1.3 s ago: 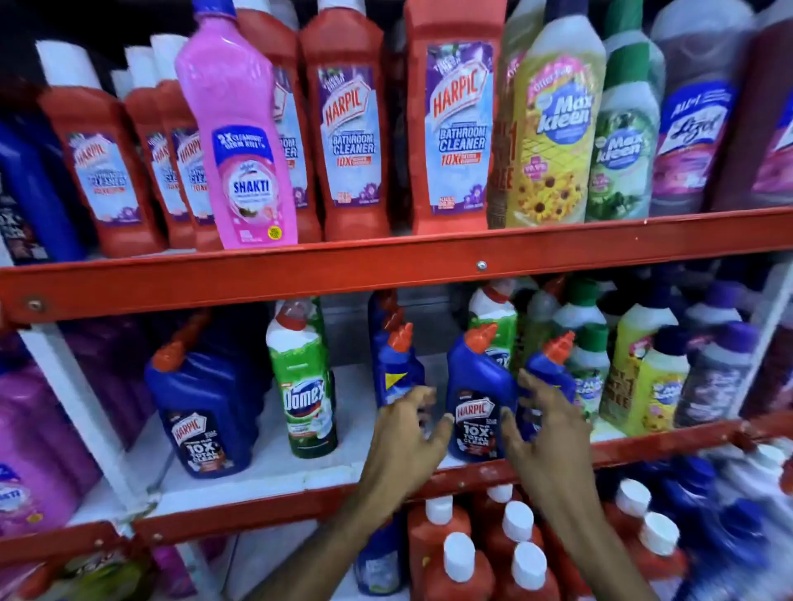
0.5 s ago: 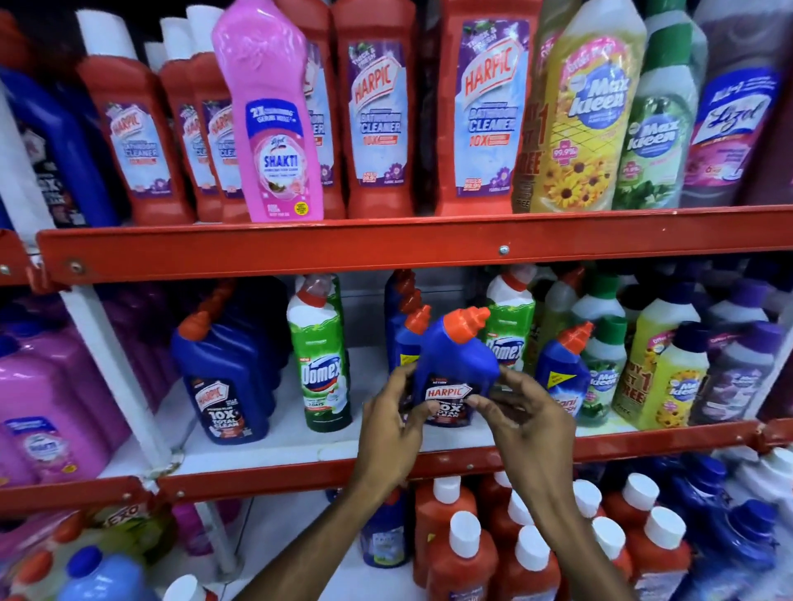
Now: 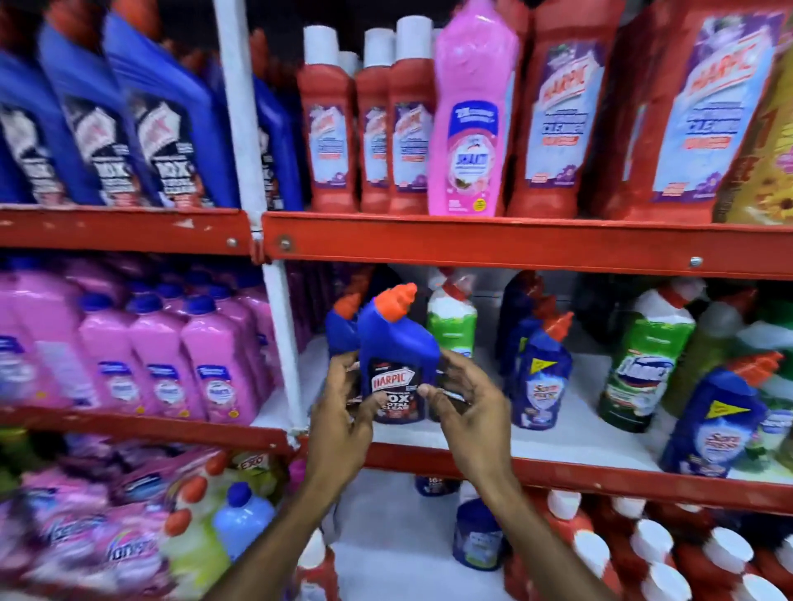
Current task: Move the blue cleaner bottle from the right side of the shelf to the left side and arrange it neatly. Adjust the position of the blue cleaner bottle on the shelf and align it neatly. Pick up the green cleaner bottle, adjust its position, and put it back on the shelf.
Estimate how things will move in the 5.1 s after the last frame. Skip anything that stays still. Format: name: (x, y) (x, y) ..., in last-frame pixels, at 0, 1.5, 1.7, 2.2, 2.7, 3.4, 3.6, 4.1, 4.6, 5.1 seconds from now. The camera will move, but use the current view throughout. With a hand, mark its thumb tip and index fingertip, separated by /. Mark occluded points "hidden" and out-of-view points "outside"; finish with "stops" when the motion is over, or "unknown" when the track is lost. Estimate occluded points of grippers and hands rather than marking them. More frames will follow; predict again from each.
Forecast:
blue Harpic cleaner bottle: (396, 357) (346, 379) stops
blue Sani Fresh cleaner bottle: (717, 421) (717, 421) (717, 421) (713, 415) (627, 373) (545, 388) (551, 396) stops
green Domex cleaner bottle: (647, 358) (647, 358) (647, 358) (647, 358) (647, 358) (647, 358) (647, 358) (647, 358) (649, 353) (671, 366)
left hand: (375, 394)/(365, 350) (533, 440)/(525, 373) (615, 450)/(600, 385) (705, 451)/(683, 410) (613, 403)/(603, 364) (531, 415)/(522, 385) (536, 421)/(525, 390) (537, 404)/(525, 377) (637, 382)/(619, 341) (640, 401)/(637, 363)
right hand: (425, 390)/(435, 354) (574, 450)/(571, 400) (689, 469)/(695, 420) (734, 462)/(731, 424) (642, 413)/(644, 384) (560, 425)/(560, 399) (565, 431)/(563, 408) (600, 427)/(601, 403) (662, 397)/(674, 374) (673, 412)/(678, 385)

